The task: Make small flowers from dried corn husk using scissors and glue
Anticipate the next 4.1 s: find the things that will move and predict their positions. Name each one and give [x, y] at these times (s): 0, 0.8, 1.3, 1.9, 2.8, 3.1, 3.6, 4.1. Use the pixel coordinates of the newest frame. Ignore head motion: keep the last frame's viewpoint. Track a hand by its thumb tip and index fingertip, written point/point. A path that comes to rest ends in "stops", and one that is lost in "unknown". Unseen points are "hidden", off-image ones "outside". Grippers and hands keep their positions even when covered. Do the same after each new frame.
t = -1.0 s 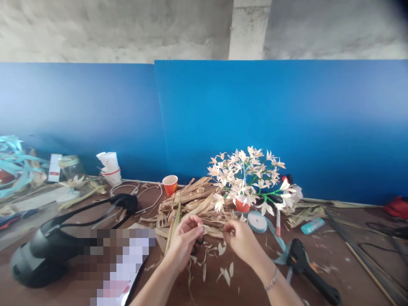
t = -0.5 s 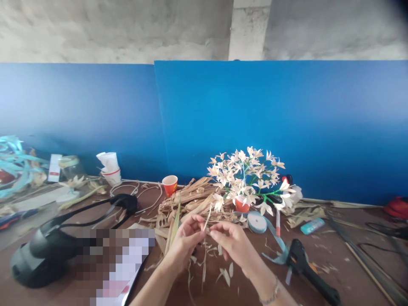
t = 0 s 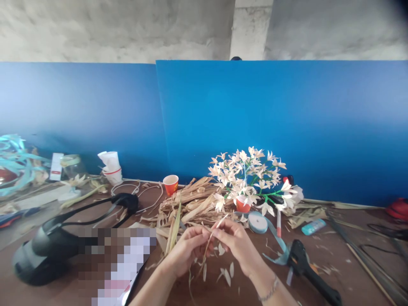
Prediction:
thin corn husk strip: [211, 235] [213, 241] [212, 241] [212, 243] [212, 248] [212, 249] [213, 251] [244, 244]
left hand: [209, 234]/[209, 241] [212, 237]/[210, 243] [212, 236]/[208, 241] [210, 236]/[206, 241] [214, 241]/[209, 248] [214, 245]/[210, 251] [214, 245]/[209, 252] [187, 213]/[184, 218]
right hand: [212, 229]/[213, 234] [212, 232]/[216, 238] [210, 232]/[215, 239] [213, 243]/[215, 246] [212, 250]/[214, 248] [209, 253]/[214, 252] [213, 254]/[215, 253] [242, 240]/[242, 241]

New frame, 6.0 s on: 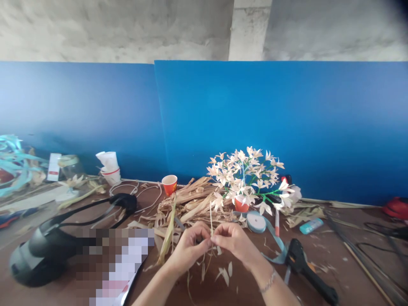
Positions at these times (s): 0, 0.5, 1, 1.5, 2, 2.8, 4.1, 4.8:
thin corn husk strip: [212, 233] [210, 227] [213, 226] [225, 218] [209, 227] [214, 229] [215, 233] [204, 225]
left hand: [212, 238]/[208, 246] [207, 234]/[208, 242] [202, 230]/[203, 237] [169, 212]/[172, 214] [209, 226]/[209, 237] [205, 237]/[210, 238] [210, 239]/[216, 239] [201, 222]/[203, 225]
right hand: [212, 238]/[214, 242] [215, 233]/[211, 238] [220, 230]/[218, 234] [223, 222]/[225, 228] [216, 237]/[209, 237] [211, 237]/[214, 242] [213, 235]/[216, 241] [215, 235]/[214, 239]

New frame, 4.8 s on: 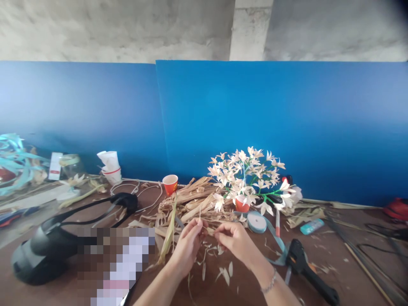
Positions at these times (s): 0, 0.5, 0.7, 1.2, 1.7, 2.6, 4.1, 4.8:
thin corn husk strip: [205, 225] [214, 235] [215, 234] [217, 227] [214, 229] [211, 229] [240, 241] [254, 250]
left hand: [201, 222]/[204, 225] [209, 233]/[212, 223] [211, 236]/[216, 237] [211, 231]/[212, 235] [208, 228]/[209, 233] [212, 229]/[210, 239] [239, 248]/[241, 248] [261, 252]/[258, 263]
right hand: [216, 235]/[215, 239] [219, 234]/[217, 240] [221, 235]/[218, 242] [224, 229]/[223, 236] [220, 233]/[219, 238] [217, 230]/[212, 233] [246, 240]/[246, 249] [257, 246]/[254, 252]

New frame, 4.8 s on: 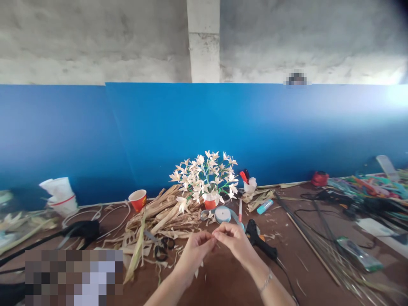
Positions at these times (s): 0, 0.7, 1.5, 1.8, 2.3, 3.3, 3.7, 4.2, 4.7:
thin corn husk strip: [214, 236] [212, 234] [194, 229] [193, 229] [194, 230] [197, 236] [188, 226] stops
black hot glue gun: [258, 239] [258, 239] [223, 238] [209, 238] [210, 239] [211, 232] [246, 234] [244, 237] [244, 237]
left hand: [217, 236]/[217, 246] [207, 242]/[208, 247] [194, 233]/[193, 241] [193, 232]/[192, 240] [194, 234]/[194, 241] [194, 239]/[197, 242] [186, 231]/[188, 235] [187, 231]/[188, 235] [190, 232]/[191, 237]
right hand: [215, 232]/[214, 239] [223, 227]/[224, 233] [221, 242]/[224, 246] [204, 241]/[207, 244] [207, 242]/[209, 244] [209, 238]/[210, 241] [257, 246]/[252, 238] [224, 246]/[217, 245] [203, 242]/[200, 245]

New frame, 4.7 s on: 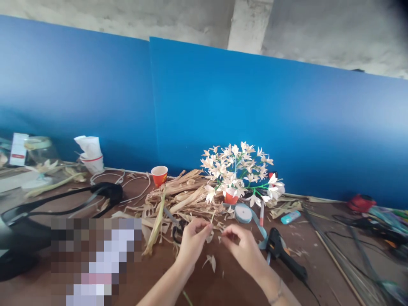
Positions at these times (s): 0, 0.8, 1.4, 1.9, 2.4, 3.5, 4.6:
thin corn husk strip: [212, 219] [215, 227] [216, 227] [220, 239] [220, 231] [221, 234] [222, 234]
small corn husk petal: hidden [219, 221] [218, 221] [223, 227] [222, 223] [223, 226] [226, 228]
left hand: [213, 224]/[211, 229] [217, 228]/[214, 234] [218, 228]/[214, 233] [223, 234]/[220, 242] [220, 233]/[220, 231] [216, 237]/[220, 235] [217, 237]/[223, 237]
right hand: [225, 239]/[222, 241] [222, 222]/[219, 225] [222, 223]/[221, 220] [225, 218]/[222, 222] [224, 217]/[224, 224] [224, 216]/[226, 226] [228, 218]/[229, 224]

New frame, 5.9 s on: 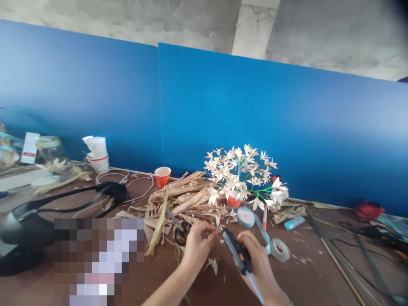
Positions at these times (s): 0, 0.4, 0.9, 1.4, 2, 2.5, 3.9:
black hot glue gun: [237, 252] [235, 250] [236, 251] [237, 251] [245, 246] [279, 255] [285, 262]
right hand: [242, 252]/[237, 249] [240, 253]/[237, 250] [241, 253]/[237, 250] [242, 253]/[237, 251] [249, 250]/[245, 247] [285, 268]/[285, 258] [227, 226]/[225, 230]

